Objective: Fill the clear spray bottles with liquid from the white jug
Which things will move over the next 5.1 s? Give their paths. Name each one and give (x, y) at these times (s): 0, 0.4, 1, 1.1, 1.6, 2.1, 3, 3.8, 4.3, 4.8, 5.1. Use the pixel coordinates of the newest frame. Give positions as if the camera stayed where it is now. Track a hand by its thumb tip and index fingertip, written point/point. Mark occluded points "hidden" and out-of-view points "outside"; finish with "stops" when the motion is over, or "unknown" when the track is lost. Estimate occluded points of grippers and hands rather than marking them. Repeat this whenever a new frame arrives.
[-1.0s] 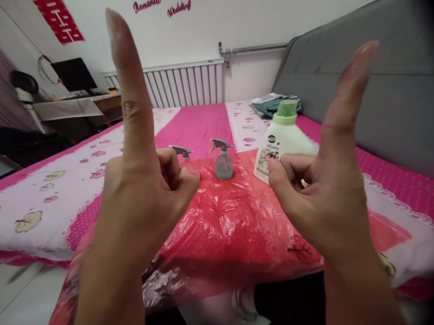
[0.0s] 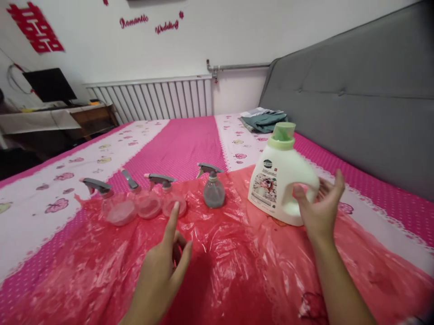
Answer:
white detergent jug: (282, 182) (275, 182) (263, 236) (255, 242) (242, 247) (266, 250) (262, 252) (272, 251) (287, 238) (273, 222) (269, 221)
translucent green jug cap: (283, 135) (273, 135) (283, 151) (287, 163) (232, 191) (232, 193) (222, 196) (148, 224) (152, 243) stops
left hand: (187, 239)/(174, 201) (166, 282)/(169, 249) (165, 265)/(164, 232) (178, 241)/(184, 210) (267, 190)/(253, 172) (265, 213)/(261, 155) (249, 195)/(211, 186) (147, 232)/(138, 224) (146, 251)/(147, 235) (168, 243)/(172, 224) (208, 200)/(203, 186)
right hand: (290, 185)/(333, 170) (294, 178)/(301, 176) (283, 227)/(293, 233) (277, 237)/(280, 234) (263, 233)/(266, 232) (287, 244)/(289, 236) (286, 254)/(287, 243) (293, 248)/(301, 244) (305, 236)/(317, 242) (293, 221)/(299, 225) (291, 221)/(299, 213)

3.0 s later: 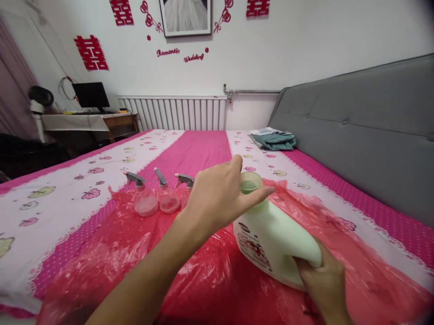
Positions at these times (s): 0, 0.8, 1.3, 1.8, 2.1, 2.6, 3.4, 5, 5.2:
white detergent jug: (273, 238) (281, 241) (293, 233) (282, 221) (279, 219) stops
translucent green jug cap: (250, 185) (184, 208) (174, 233) (177, 231) stops
clear green spray bottle: (227, 197) (227, 197) (227, 197) (227, 197) (227, 197) (227, 196) (217, 198) (224, 240) (227, 238)
grey spray head with green trigger: (226, 176) (226, 176) (226, 176) (226, 176) (226, 176) (224, 174) (210, 164) (220, 214) (223, 213)
left hand: (268, 186)/(240, 180) (185, 213)/(175, 208) (169, 239)/(170, 226) (193, 229)/(197, 215) (224, 201)/(220, 189) (233, 180)/(229, 175) (221, 178)/(220, 177) (226, 222)/(225, 229) (225, 227)/(229, 223)
right hand: (293, 247)/(294, 240) (298, 245)/(306, 245) (310, 237)/(321, 245) (299, 225)/(305, 231) (297, 224)/(305, 220) (294, 235)/(302, 222) (303, 239)/(321, 219) (214, 241)/(218, 229) (219, 234)/(219, 230)

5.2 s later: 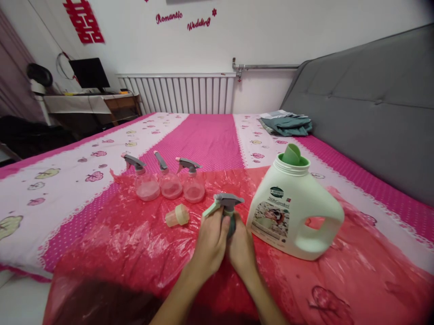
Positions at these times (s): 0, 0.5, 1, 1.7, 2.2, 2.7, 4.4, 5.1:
clear green spray bottle: (229, 226) (226, 228) (224, 231) (224, 233) (215, 228) (217, 227) (219, 234) (205, 206)
grey spray head with green trigger: (227, 201) (224, 204) (221, 206) (220, 209) (188, 167) (166, 164) (173, 201) hidden
left hand: (228, 216)/(233, 211) (228, 216)/(229, 211) (222, 215)/(228, 219) (225, 219)/(231, 218) (213, 175)/(212, 173) (183, 169)/(185, 169) (212, 258)/(199, 214) unknown
right hand: (221, 222)/(222, 218) (220, 228)/(221, 220) (214, 232)/(220, 219) (215, 233)/(220, 218) (209, 238)/(222, 214) (210, 239)/(223, 216) (210, 245)/(225, 220) (305, 209)/(319, 200)

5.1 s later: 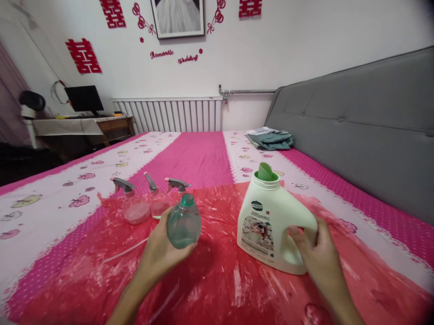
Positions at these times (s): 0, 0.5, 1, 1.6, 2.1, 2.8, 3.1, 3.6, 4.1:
white detergent jug: (273, 225) (287, 226) (284, 232) (280, 235) stops
clear green spray bottle: (195, 226) (186, 206) (189, 209) (186, 217) (182, 216) (182, 211) (182, 209) (183, 205) (185, 203)
right hand: (288, 222)/(302, 213) (298, 224)/(313, 209) (297, 225)/(301, 210) (296, 225)/(288, 204) (291, 229)/(282, 206) stops

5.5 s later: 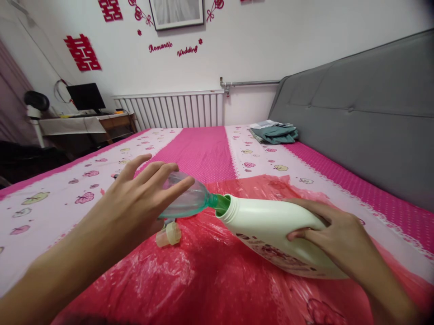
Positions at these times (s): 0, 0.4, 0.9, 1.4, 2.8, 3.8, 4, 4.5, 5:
white detergent jug: (279, 233) (279, 232) (279, 233) (278, 233) (279, 234) (278, 233) (280, 233) (287, 236) (300, 206)
clear green spray bottle: (184, 197) (184, 196) (185, 195) (187, 194) (195, 188) (193, 190) (192, 192) (186, 225) (211, 232)
left hand: (153, 201)/(189, 183) (155, 198)/(191, 184) (155, 193)/(193, 184) (160, 191)/(197, 184) (182, 192)/(215, 191) (166, 190)/(208, 187) (166, 190)/(205, 185) (195, 237)/(177, 212) (218, 252)/(203, 220)
right hand: (294, 225)/(285, 203) (294, 226)/(284, 203) (292, 226)/(283, 203) (291, 226)/(280, 204) (292, 228)/(280, 205) (290, 227)/(279, 204) (291, 227)/(280, 203) (300, 222)/(295, 202) (324, 201)/(336, 182)

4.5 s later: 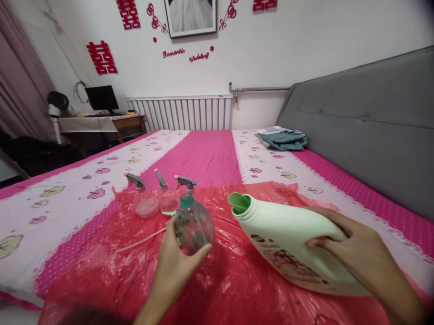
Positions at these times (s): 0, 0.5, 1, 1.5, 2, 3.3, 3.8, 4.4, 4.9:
white detergent jug: (297, 244) (310, 215) (274, 197) (273, 205) stops
clear green spray bottle: (194, 226) (217, 235) (217, 237) (217, 237) (217, 237) (215, 233) (219, 229) (215, 240) (216, 274)
grey spray head with green trigger: (170, 215) (170, 215) (170, 215) (171, 220) (163, 220) (217, 173) (222, 197) (219, 197) (223, 200)
left hand: (203, 239)/(186, 213) (223, 255)/(209, 223) (212, 256)/(200, 223) (161, 224)/(167, 221) (160, 225)/(160, 227) (217, 185)/(217, 186) (218, 209)/(219, 206) (215, 211)/(219, 210) (216, 211)/(231, 230)
right hand: (309, 231)/(305, 210) (335, 211)/(349, 193) (290, 198)/(307, 192) (285, 205)/(304, 200) (295, 214)/(324, 197) (206, 243)/(220, 214) (208, 239)/(219, 212) (206, 248)/(211, 215) (237, 265)/(204, 246)

